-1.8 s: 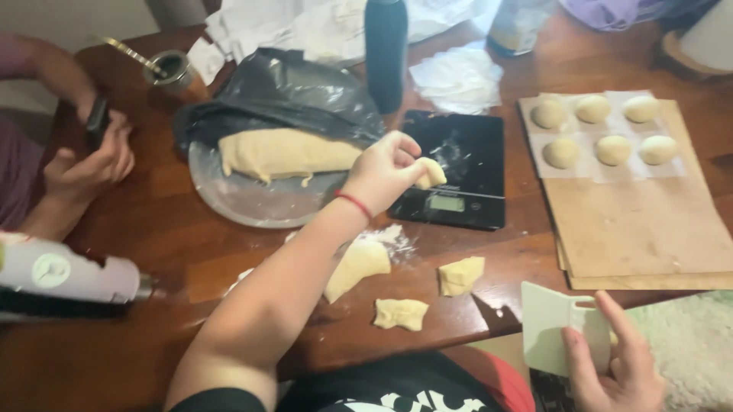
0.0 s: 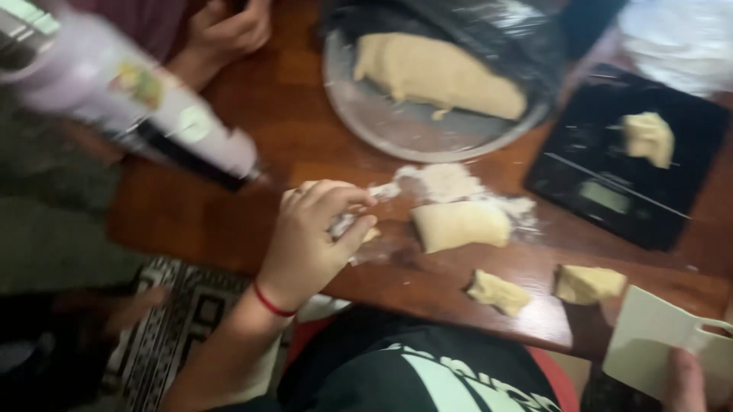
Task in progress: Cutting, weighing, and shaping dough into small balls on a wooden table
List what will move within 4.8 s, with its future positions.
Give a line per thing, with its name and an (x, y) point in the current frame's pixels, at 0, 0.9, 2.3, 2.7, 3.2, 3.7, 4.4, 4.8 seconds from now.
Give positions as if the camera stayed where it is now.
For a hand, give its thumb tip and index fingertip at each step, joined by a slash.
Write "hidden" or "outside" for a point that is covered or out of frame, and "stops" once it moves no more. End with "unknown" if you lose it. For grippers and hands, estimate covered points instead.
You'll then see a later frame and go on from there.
white plastic dough scraper: (664, 347) (441, 207) (377, 254) (381, 250) (484, 297) (648, 379) (678, 374) (686, 376)
left hand: (373, 219)/(372, 206) (423, 243)/(416, 194) (345, 248)/(342, 242) (383, 272)/(367, 263) (402, 243)/(402, 245) (647, 132)/(646, 128) (668, 106)/(668, 106) (712, 81)/(675, 93)
right hand: (676, 345)/(681, 334) (455, 207)/(453, 158) (403, 269)/(378, 238) (397, 263)/(377, 227) (497, 315)/(505, 277) (662, 389)/(701, 370) (697, 385)/outside (700, 385)/outside

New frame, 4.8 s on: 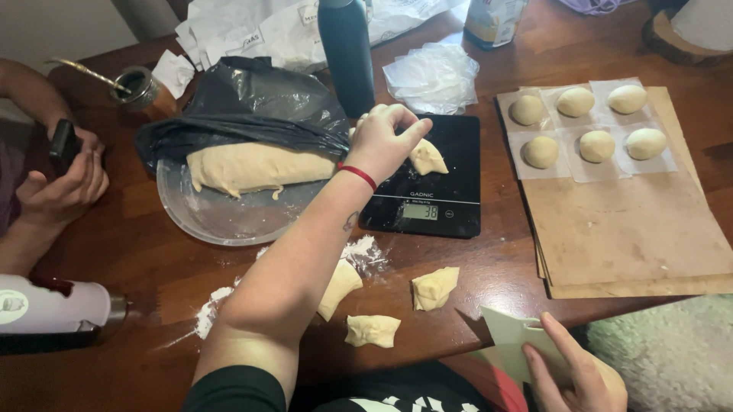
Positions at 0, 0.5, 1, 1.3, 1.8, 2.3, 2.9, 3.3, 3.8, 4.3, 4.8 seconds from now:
white plastic dough scraper: (519, 346) (512, 342) (513, 342) (545, 346) (580, 353) (542, 349) (331, 291) (311, 285) (358, 311) (536, 347) (556, 349)
folded dough piece: (427, 158) (427, 158) (426, 155) (433, 158) (503, 248) (492, 281) stops
lumpy dough piece: hidden hidden hidden hidden hidden hidden hidden hidden (304, 279) (405, 186) (433, 154)
left hand: (427, 123)/(416, 135) (432, 129)/(410, 132) (442, 164)/(410, 148) (424, 157)/(421, 160) (486, 233)/(496, 216) (395, 298)/(400, 282) (330, 316)/(300, 285) (322, 313)/(295, 288) (276, 290)/(279, 281) (394, 181)/(379, 180) (430, 168)/(426, 164)
right hand: (533, 347)/(544, 321) (526, 343)/(541, 317) (528, 344)/(543, 318) (554, 348)/(579, 324) (592, 350)/(629, 334) (552, 346)/(572, 298) (342, 290)/(333, 241) (323, 290)/(309, 249) (369, 320)/(367, 264) (548, 354)/(587, 307) (576, 349)/(612, 312)

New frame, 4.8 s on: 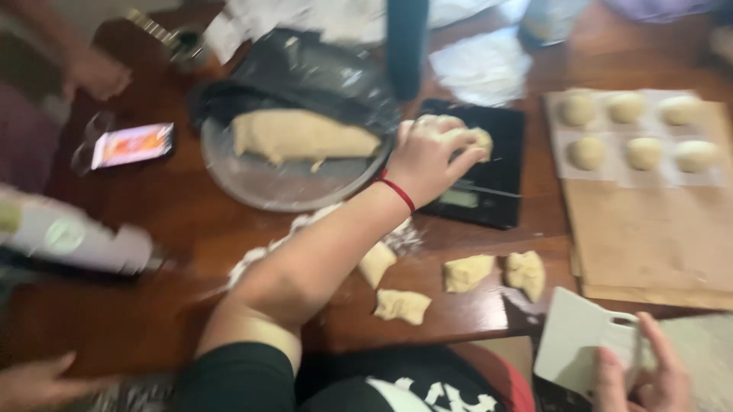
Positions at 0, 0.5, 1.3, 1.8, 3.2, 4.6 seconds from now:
white plastic dough scraper: (584, 346) (585, 341) (586, 333) (623, 340) (565, 330) (348, 257)
tiny dough scrap: (278, 291) (278, 291) (413, 184) hidden hidden hidden
left hand: (479, 156)/(474, 152) (274, 257)/(268, 241) (411, 183)/(409, 181) (474, 141)/(467, 151) (396, 228)/(400, 209) (349, 286)/(334, 268)

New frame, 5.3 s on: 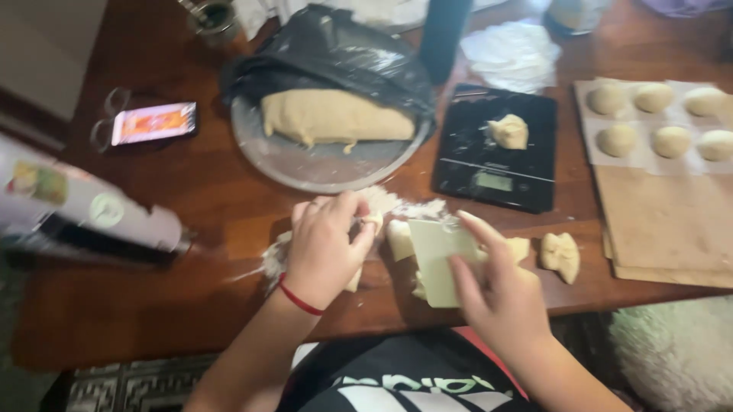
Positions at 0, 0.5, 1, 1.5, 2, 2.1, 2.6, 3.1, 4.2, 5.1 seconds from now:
white plastic dough scraper: (444, 262) (613, 282) (631, 295) (630, 300) (633, 290) (632, 289) (630, 290) (626, 287) stops
lumpy dough piece: (508, 132) (508, 132) (508, 132) (508, 132) (508, 132) (508, 132) (507, 134) (523, 135) (464, 235) (458, 232)
thick dough chunk: (400, 239) (400, 239) (400, 239) (400, 239) (400, 239) (400, 239) (400, 239) (400, 239) hidden (462, 158)
left hand: (370, 223)/(368, 220) (489, 138)/(486, 134) (518, 125)/(513, 132) (515, 124)/(524, 110) (520, 120)/(516, 109) (519, 122)/(515, 109) (522, 131)/(504, 114) (525, 141)/(520, 124) (464, 217)/(456, 224) (455, 148)/(447, 145)
right hand: (460, 263)/(469, 221) (638, 283)/(665, 260) (659, 297)/(686, 274) (658, 301)/(686, 279) (656, 287)/(664, 267) (655, 288)/(662, 268) (653, 287)/(658, 266) stops

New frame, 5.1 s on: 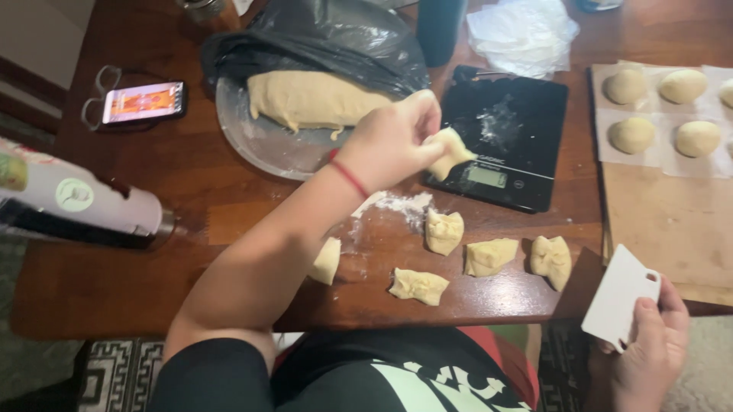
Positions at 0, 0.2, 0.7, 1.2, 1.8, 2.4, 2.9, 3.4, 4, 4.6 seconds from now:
white plastic dough scraper: (620, 298) (621, 299) (619, 298) (617, 296) (559, 275) (292, 268) (301, 268) (419, 297) (559, 328) (569, 318)
thick dough chunk: (449, 152) (488, 123) (499, 120) stops
left hand: (437, 143)/(429, 139) (481, 115)/(471, 113) (468, 142)/(461, 140) (328, 247)/(326, 250) (273, 269)/(263, 256) (263, 285)/(259, 276) (315, 290)/(282, 273) (297, 271)/(293, 269) (492, 113)/(489, 113) (499, 101)/(499, 107)
right hand: (645, 302)/(659, 280) (646, 302)/(662, 281) (646, 299)/(657, 278) (643, 299)/(658, 278) (569, 293)/(566, 310) (321, 275)/(294, 247) (322, 278)/(296, 242) (437, 307)/(444, 266) (574, 339)/(607, 304) (583, 327)/(616, 296)

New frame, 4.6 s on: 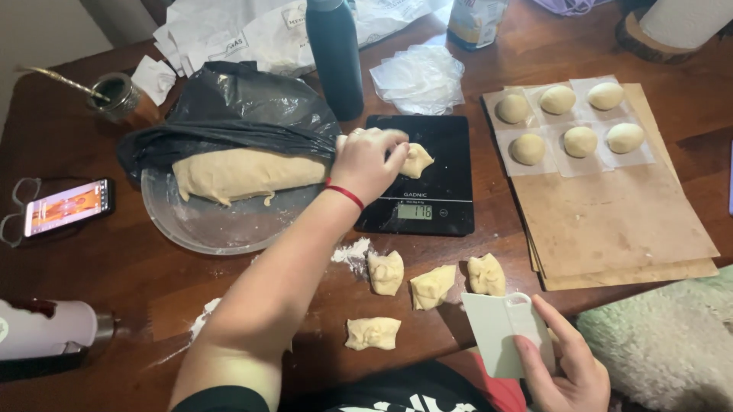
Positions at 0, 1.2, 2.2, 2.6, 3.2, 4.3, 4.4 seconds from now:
white plastic dough scraper: (507, 334) (511, 304) (452, 176) (439, 164) (424, 169) (553, 288) (567, 274)
left hand: (402, 147)/(406, 150) (264, 329)/(265, 318) (415, 159)/(409, 151) (409, 147)/(411, 148) (415, 127)/(416, 121) (243, 324)/(236, 323) (236, 329)/(230, 323)
right hand: (521, 340)/(541, 303) (526, 312)/(555, 275) (454, 170)/(464, 130) (443, 153)/(455, 117) (430, 160)/(440, 125) (569, 287)/(597, 257) (544, 269)/(550, 319)

